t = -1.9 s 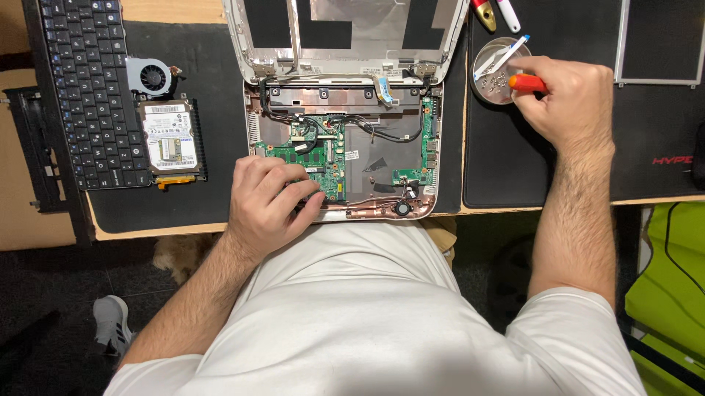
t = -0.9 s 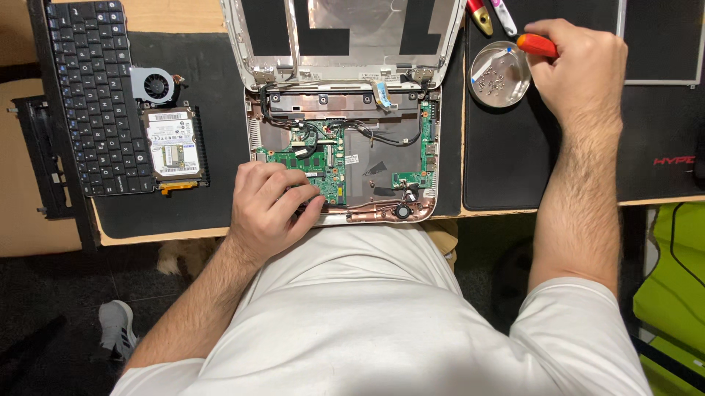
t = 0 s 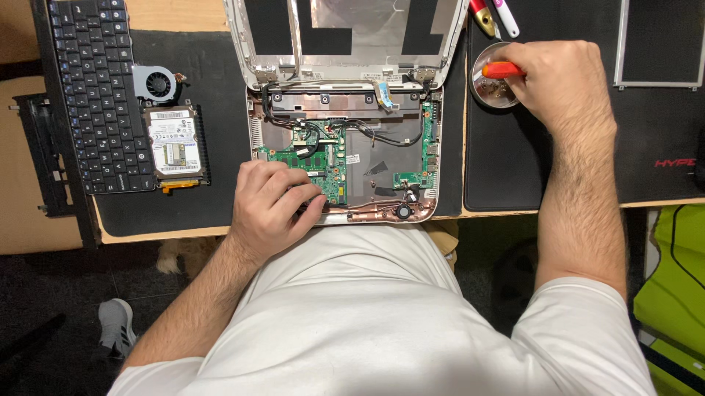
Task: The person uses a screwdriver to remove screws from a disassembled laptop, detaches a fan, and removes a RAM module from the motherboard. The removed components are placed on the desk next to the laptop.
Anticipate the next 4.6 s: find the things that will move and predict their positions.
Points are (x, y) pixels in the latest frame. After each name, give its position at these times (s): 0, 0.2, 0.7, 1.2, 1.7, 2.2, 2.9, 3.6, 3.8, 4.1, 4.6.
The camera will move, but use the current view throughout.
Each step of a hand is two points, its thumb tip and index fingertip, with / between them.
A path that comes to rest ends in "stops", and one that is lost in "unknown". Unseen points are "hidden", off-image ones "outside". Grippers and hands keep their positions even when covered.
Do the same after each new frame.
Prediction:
red and orange screwdriver: (501, 69) (511, 65) (553, 41) (543, 114) (467, 159) (454, 164) (359, 178) (358, 131) (362, 125) (351, 133) (351, 134)
white ribbon cable with blue ends: (486, 64) (494, 57) (513, 40) stops
left hand: (325, 192)/(315, 192) (323, 192)/(315, 192) (324, 192)/(315, 192) (276, 190)/(255, 215) (249, 190)/(258, 188) (279, 169)/(271, 168) (288, 134)/(282, 138) (267, 136)/(271, 137) (262, 155)/(265, 150) stops
right hand: (502, 72)/(498, 60) (514, 72)/(508, 57) (540, 38)/(533, 34) (526, 117)/(515, 120) (448, 157)/(455, 168) (434, 154)/(447, 166) (348, 173)/(362, 170) (332, 141)/(333, 150) (337, 137)/(336, 134) (328, 146)/(339, 129) (327, 145)/(340, 134)

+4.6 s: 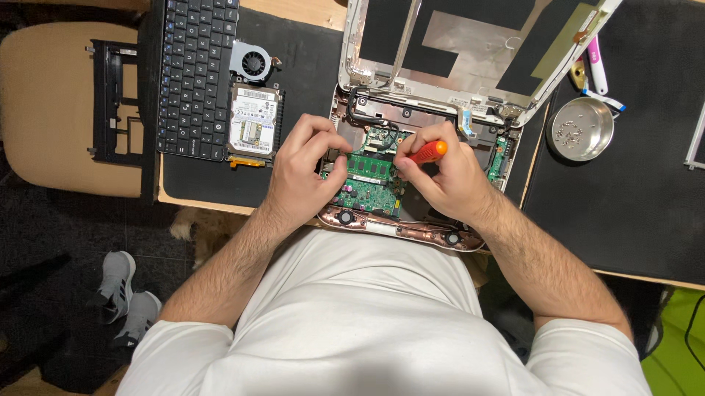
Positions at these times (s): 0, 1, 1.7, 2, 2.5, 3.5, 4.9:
red and orange screwdriver: (428, 152) (438, 148) stops
green RAM module: (369, 167) (371, 165) (265, 109) (265, 128) stops
left hand: (339, 154)/(346, 151) (365, 156)/(363, 158) (257, 117)/(250, 133) (249, 126)/(244, 133) (233, 138)/(236, 132) (257, 145)/(261, 141) (228, 147)/(217, 110)
right hand: (401, 157)/(418, 149) (412, 151)/(428, 145) (415, 149)/(433, 141) (413, 151)/(431, 143) (412, 152)/(429, 144) stops

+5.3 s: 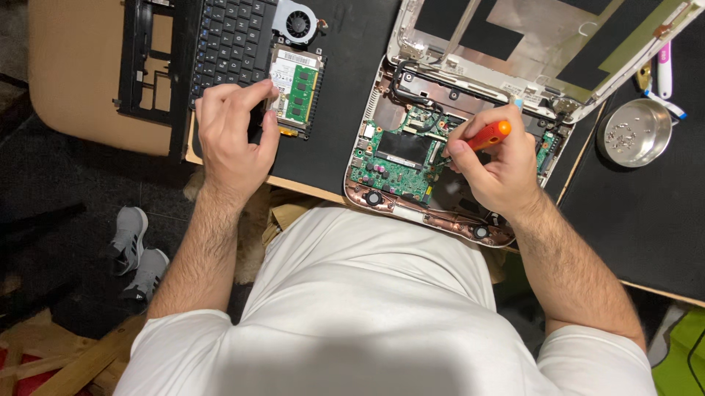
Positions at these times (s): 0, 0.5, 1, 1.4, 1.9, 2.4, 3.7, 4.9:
red and orange screwdriver: (486, 136) (568, 167) (562, 209) (574, 225) hidden hidden hidden hidden
thin black and grey connector cable: hidden (438, 212) (438, 212) (438, 212) (418, 202) (415, 202) (417, 205) hidden
left hand: (270, 109)/(273, 84) (380, 196)/(375, 193) (414, 195)/(415, 195) (406, 190)/(409, 187) (407, 191)/(401, 189) (408, 188)/(400, 185) (406, 190)/(404, 181) (506, 204)/(509, 201)
right hand: (455, 137)/(471, 134) (543, 160)/(565, 156) (539, 199)/(562, 198) (543, 215)/(577, 217) (449, 202)/(443, 201) (441, 198)/(439, 200) (441, 202)/(441, 200) (537, 218)/(541, 219)

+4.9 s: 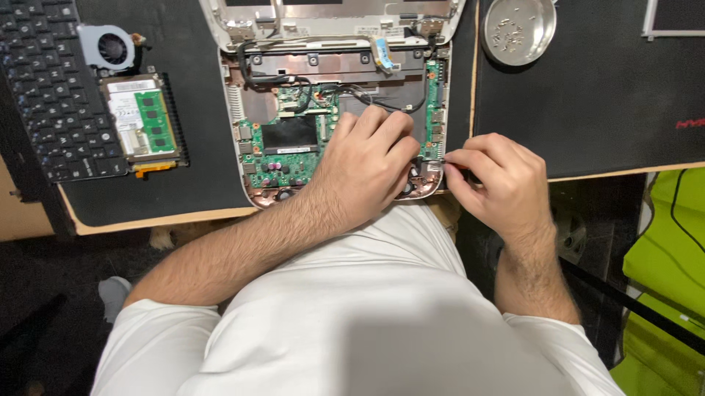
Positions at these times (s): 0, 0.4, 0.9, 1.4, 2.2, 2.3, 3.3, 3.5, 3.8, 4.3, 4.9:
red and orange screwdriver: hidden hidden hidden hidden (441, 195) (445, 187) (372, 196) (336, 201) (392, 187) (455, 161) (456, 156)
thin black and grey connector cable: hidden hidden hidden hidden (403, 165) (392, 161) (334, 183) (308, 184) (197, 136) (183, 114) (178, 121)
left hand: (407, 157)/(406, 154) (402, 163)/(408, 152) (406, 167)/(411, 147) (409, 163)/(411, 152) (391, 164)/(390, 166) (375, 161)/(377, 162) (307, 190)/(304, 196) (278, 202)/(277, 200) (182, 182)/(185, 191) (192, 164)/(187, 183) (189, 165)/(183, 190)
right hand: (447, 157)/(451, 156) (444, 156)/(449, 160) (444, 154)/(448, 162) (443, 152)/(447, 160) (405, 174)/(410, 162) (415, 160)/(410, 158) (364, 161)/(366, 169) (325, 164)/(324, 173) (355, 155)/(367, 153) (427, 128)/(435, 133) (427, 126)/(434, 129)

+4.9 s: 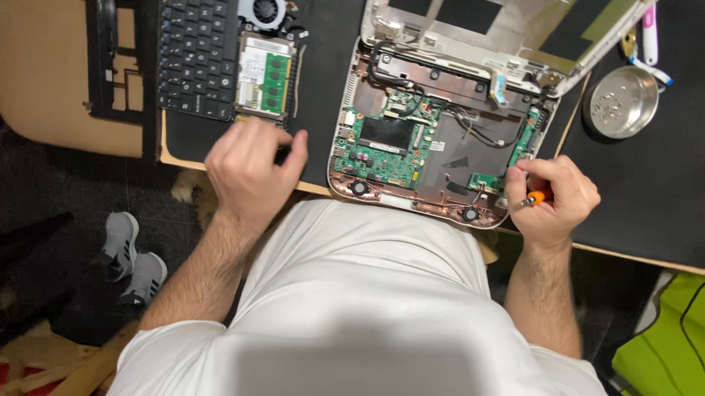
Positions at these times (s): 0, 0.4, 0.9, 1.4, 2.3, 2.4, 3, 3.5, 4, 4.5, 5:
red and orange screwdriver: (535, 198) (545, 186) (561, 179) (547, 200) hidden hidden hidden hidden hidden hidden hidden
left hand: (297, 127)/(284, 148) (377, 170)/(359, 177) (376, 173)/(361, 179) (454, 191)/(438, 192) (475, 180)/(471, 178) (475, 180)/(472, 178) (477, 180)/(471, 180) (482, 180)/(472, 180) (478, 187)/(481, 175) (484, 171)/(475, 171) (492, 171)/(482, 172)
right hand: (517, 162)/(521, 166) (537, 180)/(550, 170) (546, 158)/(553, 159) (524, 192)/(550, 203) (512, 191)/(511, 188) (508, 188)/(506, 185) (503, 183)/(501, 184) (501, 182)/(501, 184) (517, 183)/(515, 186) (514, 184)/(515, 185) (511, 182)/(513, 185)

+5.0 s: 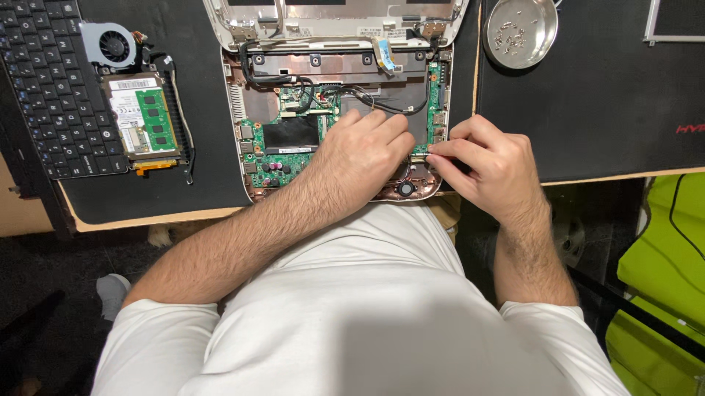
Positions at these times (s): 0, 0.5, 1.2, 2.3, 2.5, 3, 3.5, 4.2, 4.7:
red and orange screwdriver: hidden hidden hidden (474, 154) (473, 154) (473, 153) (479, 153) (503, 40) (481, 47)
left hand: (409, 144)/(402, 147) (414, 147)/(403, 146) (400, 156)/(404, 150) (395, 160)/(385, 165) (393, 159)/(382, 165) (395, 157)/(387, 158) (390, 163)/(380, 160) (403, 157)/(406, 142) (401, 154)/(399, 150)
right hand: (432, 150)/(435, 152) (430, 152)/(432, 152) (443, 152)/(441, 150) (451, 143)/(453, 137) (450, 143)/(453, 137) (452, 142)/(454, 137) (454, 143)/(458, 139) (478, 34)/(521, 13) (457, 38)/(477, 31)

